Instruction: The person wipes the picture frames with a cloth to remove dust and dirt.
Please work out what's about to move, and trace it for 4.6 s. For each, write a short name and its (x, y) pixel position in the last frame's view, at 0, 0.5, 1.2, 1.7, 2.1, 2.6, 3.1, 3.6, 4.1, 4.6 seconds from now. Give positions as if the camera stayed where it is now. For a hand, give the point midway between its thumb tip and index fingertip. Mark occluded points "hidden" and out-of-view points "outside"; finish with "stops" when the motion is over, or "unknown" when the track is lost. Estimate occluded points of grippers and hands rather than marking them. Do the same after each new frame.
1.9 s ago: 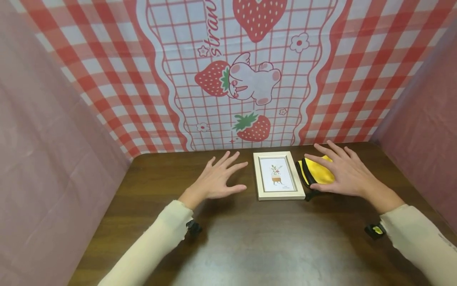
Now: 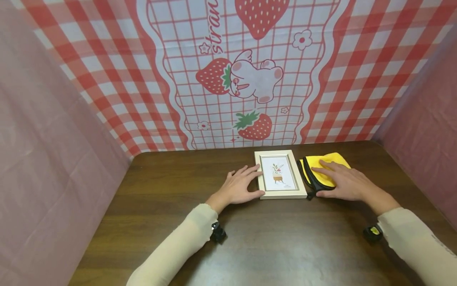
yellow and black cloth: (324, 169) (324, 169) (323, 166) (321, 160) (313, 162) (301, 172) (302, 181) (300, 175) (294, 162) (292, 154)
right hand: (317, 181) (322, 179) (324, 174) (327, 166) (320, 167) (308, 178) (307, 191) (304, 182) (298, 170) (294, 160)

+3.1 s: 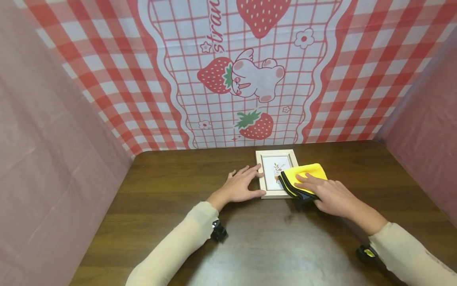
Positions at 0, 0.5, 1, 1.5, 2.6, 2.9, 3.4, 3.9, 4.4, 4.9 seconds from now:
yellow and black cloth: (303, 180) (301, 175) (295, 162) (293, 154) (296, 161) (297, 165) (301, 173) (303, 182) stops
right hand: (309, 191) (305, 182) (299, 169) (296, 160) (297, 169) (299, 172) (302, 181) (305, 192) stops

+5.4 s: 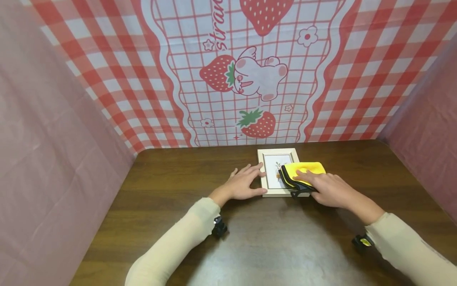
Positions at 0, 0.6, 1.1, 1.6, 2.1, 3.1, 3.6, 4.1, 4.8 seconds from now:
yellow and black cloth: (303, 176) (300, 166) (296, 158) (295, 153) (295, 154) (299, 164) (301, 171) (304, 178) (304, 179)
right hand: (306, 184) (302, 173) (300, 164) (298, 160) (297, 162) (301, 171) (303, 179) (305, 188) (307, 188)

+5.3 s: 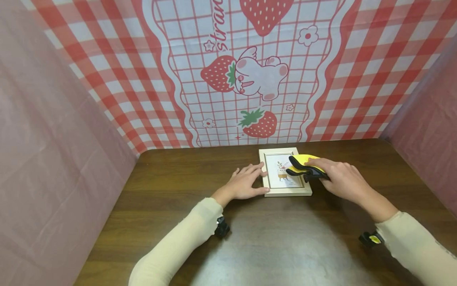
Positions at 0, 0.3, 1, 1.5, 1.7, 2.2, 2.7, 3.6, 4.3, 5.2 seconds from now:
yellow and black cloth: (308, 166) (313, 165) (315, 177) (314, 178) (314, 178) (312, 174) (309, 168) (306, 157) (306, 160) (310, 170)
right hand: (316, 171) (322, 168) (316, 170) (313, 171) (314, 170) (312, 165) (308, 160) (306, 149) (306, 153) (310, 164)

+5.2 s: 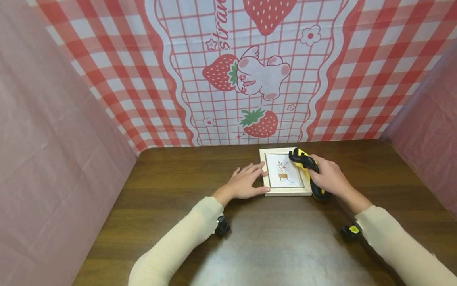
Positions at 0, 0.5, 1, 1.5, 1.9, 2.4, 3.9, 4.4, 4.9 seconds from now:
yellow and black cloth: (311, 170) (313, 176) (314, 177) (312, 173) (310, 169) (307, 161) (307, 163) (309, 168) (309, 172)
right hand: (310, 164) (312, 170) (313, 170) (311, 166) (309, 162) (307, 154) (308, 157) (310, 163) (310, 171)

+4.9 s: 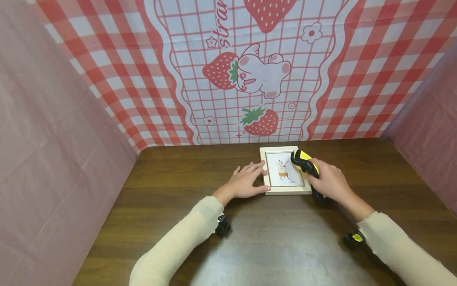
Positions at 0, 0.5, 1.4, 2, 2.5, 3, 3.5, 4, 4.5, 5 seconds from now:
yellow and black cloth: (310, 171) (313, 171) (307, 153) (294, 146) (289, 152) (289, 149) (289, 149) (285, 148) (274, 149) (271, 148)
right hand: (310, 170) (313, 165) (310, 147) (300, 145) (291, 159) (290, 155) (289, 154) (285, 154) (274, 155) (273, 154)

